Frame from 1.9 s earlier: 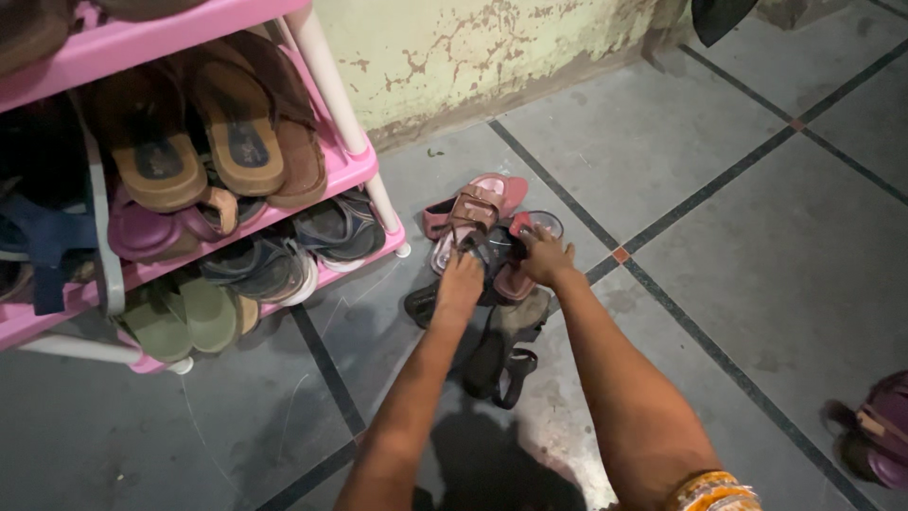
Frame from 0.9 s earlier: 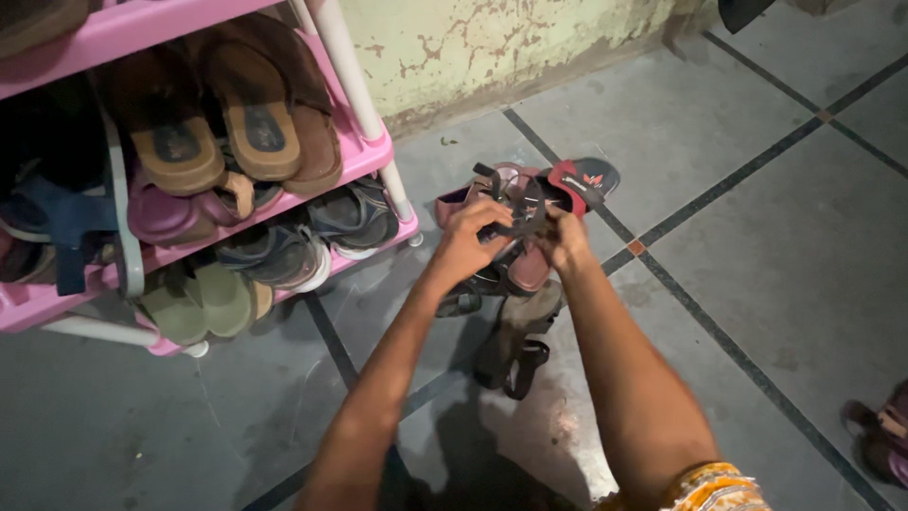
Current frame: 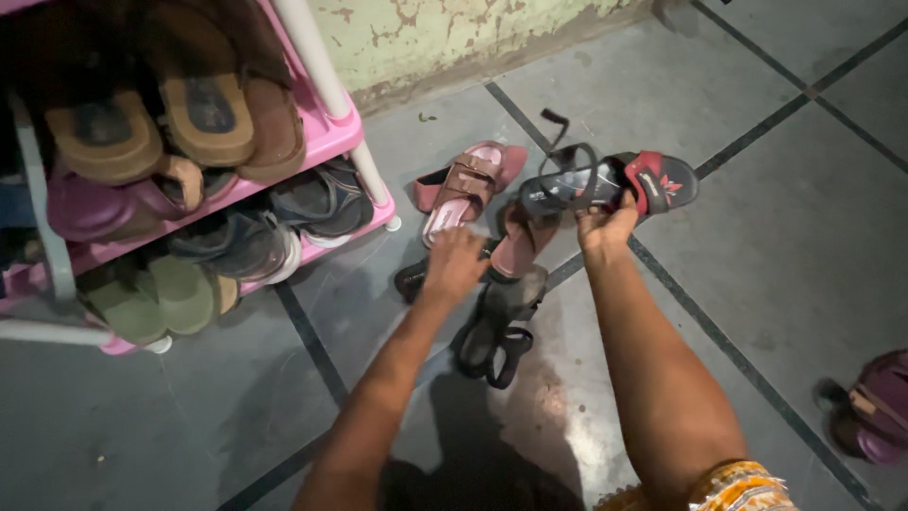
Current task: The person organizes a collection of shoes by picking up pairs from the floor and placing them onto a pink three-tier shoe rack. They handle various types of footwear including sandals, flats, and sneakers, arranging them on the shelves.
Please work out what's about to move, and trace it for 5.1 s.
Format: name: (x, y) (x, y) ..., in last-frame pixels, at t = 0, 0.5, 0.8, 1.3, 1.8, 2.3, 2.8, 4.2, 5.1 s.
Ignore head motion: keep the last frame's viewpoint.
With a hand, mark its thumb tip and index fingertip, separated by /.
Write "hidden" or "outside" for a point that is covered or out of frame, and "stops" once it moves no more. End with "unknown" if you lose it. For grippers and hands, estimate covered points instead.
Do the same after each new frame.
black sandal with red strap: (607, 187) (579, 184) (583, 179) (600, 174) (610, 167) (566, 159) (516, 165) (446, 190) (451, 180)
black strappy sandal: (501, 324) (501, 324) (535, 316) (538, 283) (548, 281) (548, 281) (548, 281) (559, 254) (558, 191)
left hand: (488, 262)/(481, 246) (538, 292)/(534, 259) (545, 305)/(534, 257) (532, 264)/(521, 248) (441, 223)/(438, 223) (493, 192)/(491, 185) (480, 223)/(477, 201) (443, 228)/(429, 233) (443, 225)/(446, 232)
right hand: (630, 191)/(614, 180) (602, 185)/(588, 176) (608, 180)/(594, 171) (626, 176)/(606, 166) (616, 177)/(610, 173) (573, 163)/(561, 159) (533, 173)/(525, 175) (533, 282)/(580, 244) (595, 200)/(559, 199)

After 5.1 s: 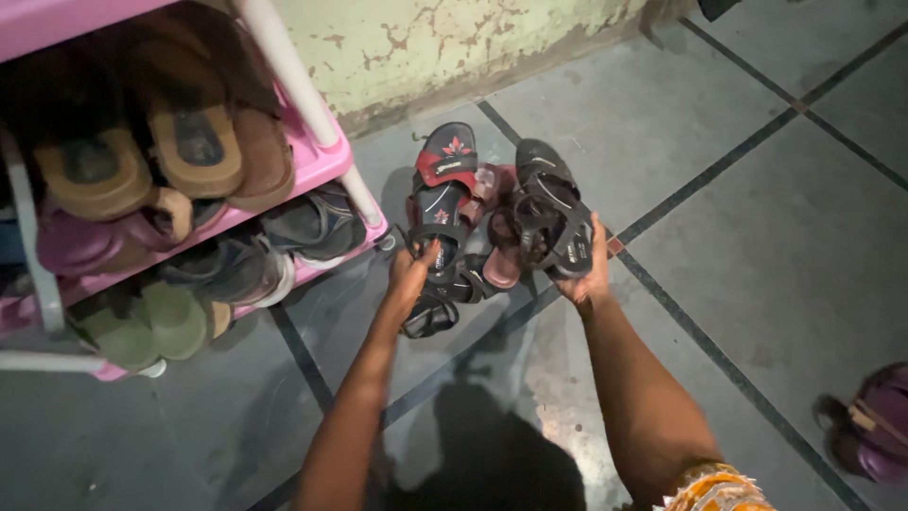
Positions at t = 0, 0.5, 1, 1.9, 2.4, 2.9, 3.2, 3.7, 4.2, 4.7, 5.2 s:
black sandal with red strap: (444, 199) (455, 204) (428, 217) (232, 150) (155, 213) (167, 215) (162, 216) (224, 243) (281, 261) (238, 146) (314, 170)
black sandal with red strap: hidden hidden outside outside outside outside outside outside (60, 207) (275, 172) (381, 164)
black strappy sandal: (550, 210) (528, 246) (510, 234) (395, 378) stops
left hand: (437, 243)/(440, 250) (442, 247)/(433, 249) (412, 261)/(409, 263) outside outside outside outside (40, 288)/outside (199, 303)/(86, 358) (261, 307)/(214, 328) (335, 262)/(306, 215)
right hand: (586, 219)/(551, 217) (526, 266)/(531, 270) (490, 250)/(499, 229) (232, 133)/(204, 146) (139, 186)/(117, 208) (151, 178)/(122, 219) (148, 177)/(113, 224) (204, 147)/(175, 168) (300, 128)/(236, 126) (308, 126)/(283, 157) (395, 142)/(360, 167)

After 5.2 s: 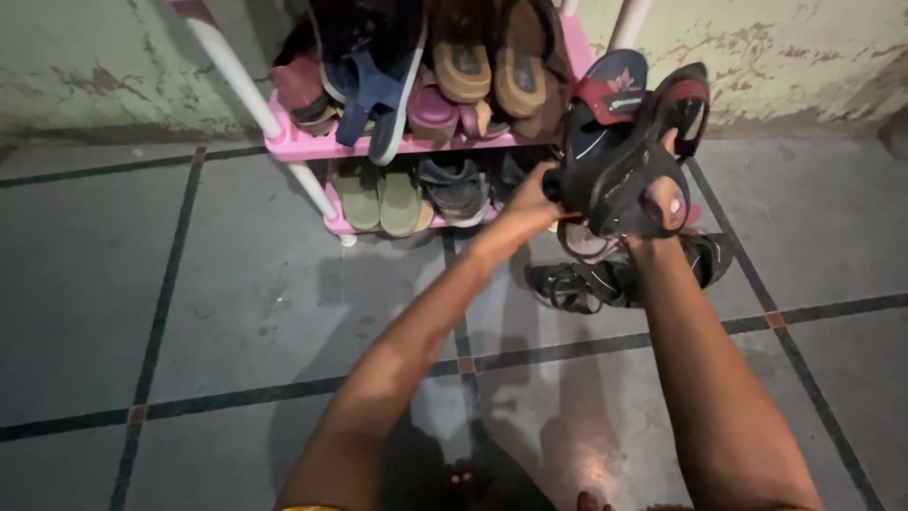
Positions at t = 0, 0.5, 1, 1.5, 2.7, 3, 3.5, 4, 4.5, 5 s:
black sandal with red strap: (599, 135) (588, 190) (589, 209) (619, 215) (659, 188) (655, 182) (649, 183) (641, 191) (647, 177) (782, 89)
black sandal with red strap: (653, 149) (645, 164) (695, 221) (684, 227) (697, 223) (708, 213) (709, 196) (698, 199) (717, 180) outside
left hand: (581, 206)/(571, 165) (565, 180)/(563, 186) (567, 177)/(566, 186) (620, 218)/(613, 217) (611, 178)/(639, 189) (653, 233)/(629, 200) (657, 245)/(636, 211) (657, 246)/(652, 227) (668, 235)/(661, 223) (802, 177)/(801, 162)
right hand: (669, 137)/(630, 146) (672, 148)/(634, 154) (708, 193)/(685, 200) (692, 198)/(673, 196) (707, 221)/(693, 219) (718, 211)/(704, 207) (747, 195)/(719, 188) (745, 196)/(714, 185) (768, 171)/(713, 177) outside

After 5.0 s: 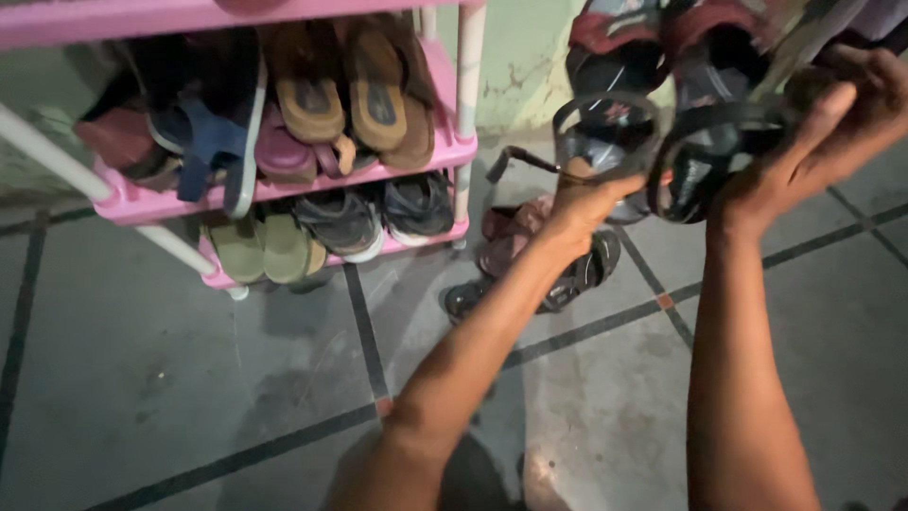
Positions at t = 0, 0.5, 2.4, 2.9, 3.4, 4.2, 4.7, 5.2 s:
black sandal with red strap: (613, 99) outside hidden outside outside outside outside hidden
black sandal with red strap: (714, 99) outside outside outside outside outside outside hidden
left hand: (644, 178)/(643, 164) (630, 42)/(614, 8) unknown
right hand: (816, 106)/(849, 72) (583, 128)/(669, 38) outside outside outside outside outside outside

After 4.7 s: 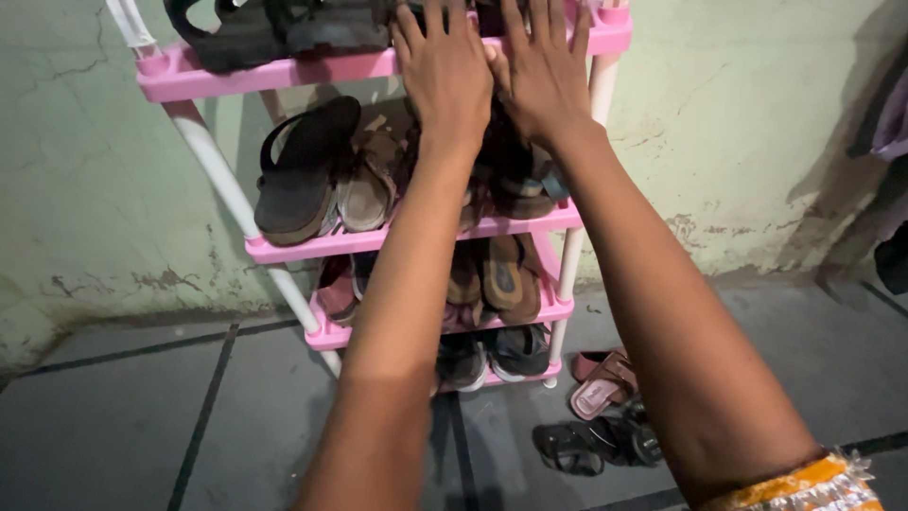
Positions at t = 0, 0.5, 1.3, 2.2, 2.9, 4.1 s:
black strappy sandal: (637, 434) (637, 434) (637, 434) (720, 413) (730, 398) (730, 376)
black strappy sandal: (582, 444) (582, 444) (582, 444) (603, 457) (629, 444) (626, 350)
left hand: (472, 26)/outside (529, 158)/(536, 99) (644, 376)/(664, 339) (578, 471)/(574, 435) (619, 466)/(600, 421) (594, 370)/(589, 356)
right hand: (488, 49)/outside (548, 170)/(546, 107) (670, 385)/(664, 348) (665, 467)/(679, 424) (672, 440)/(707, 415) (692, 385)/(704, 379)

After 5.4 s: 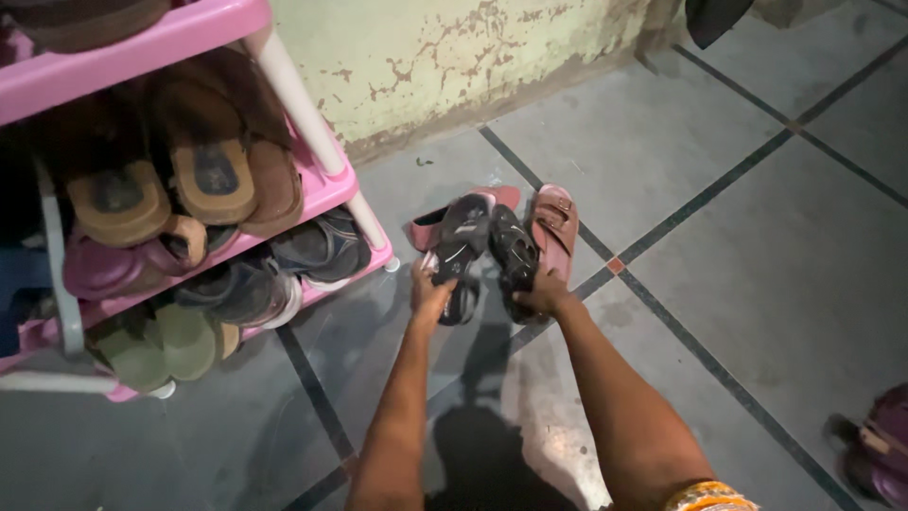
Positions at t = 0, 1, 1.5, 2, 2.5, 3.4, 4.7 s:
black strappy sandal: (516, 261) (510, 256) (513, 260) (512, 245) (500, 220) (438, 123) outside
black strappy sandal: (460, 253) (450, 247) (447, 251) (449, 242) (456, 193) (285, 91) hidden
left hand: (457, 276)/(426, 254) (472, 323)/(457, 297) (458, 330)/(443, 278) (482, 311)/(455, 262) (467, 287)/(447, 227) (377, 293)/(254, 134) unknown
right hand: (515, 299)/(545, 255) (499, 314)/(516, 279) (512, 326)/(509, 267) (509, 275)/(514, 241) (486, 222)/(488, 203) (423, 147)/(433, 65) outside

